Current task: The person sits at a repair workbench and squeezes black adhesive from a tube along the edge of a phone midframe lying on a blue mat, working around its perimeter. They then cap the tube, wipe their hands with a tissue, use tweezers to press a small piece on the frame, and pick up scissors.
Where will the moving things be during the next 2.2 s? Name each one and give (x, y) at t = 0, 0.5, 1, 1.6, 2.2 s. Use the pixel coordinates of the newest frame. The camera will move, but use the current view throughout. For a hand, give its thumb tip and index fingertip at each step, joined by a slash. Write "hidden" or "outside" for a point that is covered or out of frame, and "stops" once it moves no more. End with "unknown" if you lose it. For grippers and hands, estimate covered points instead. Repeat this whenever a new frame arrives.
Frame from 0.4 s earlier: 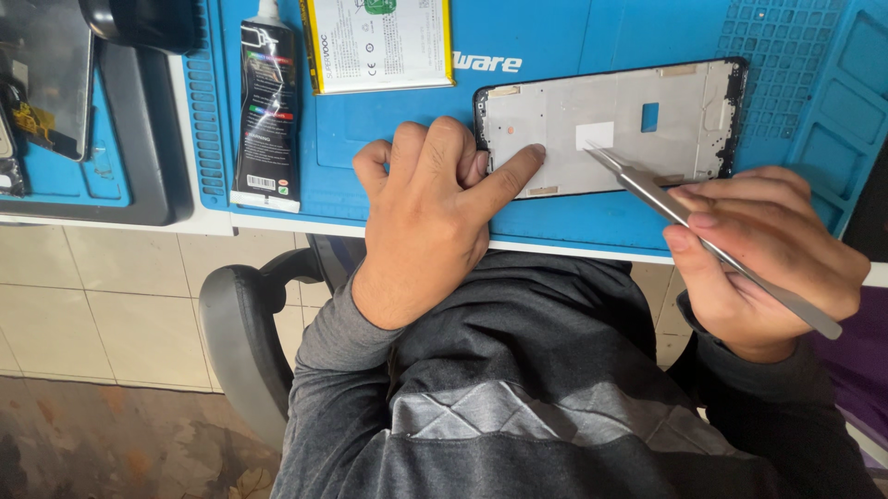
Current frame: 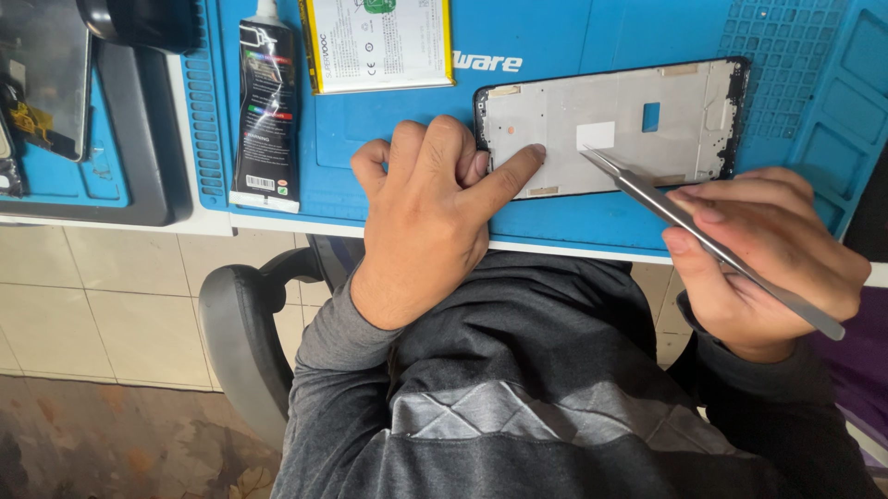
metal tweezers: (708, 241) (701, 244) (721, 247) (675, 249) (727, 234)
small white square sticker: (595, 136) (595, 136) (595, 136) (595, 136) (690, 99)
right hand: (668, 230)/(694, 211) (651, 231)/(681, 222) (674, 232)/(695, 236) (643, 243)/(664, 247) (688, 246)/(698, 260)

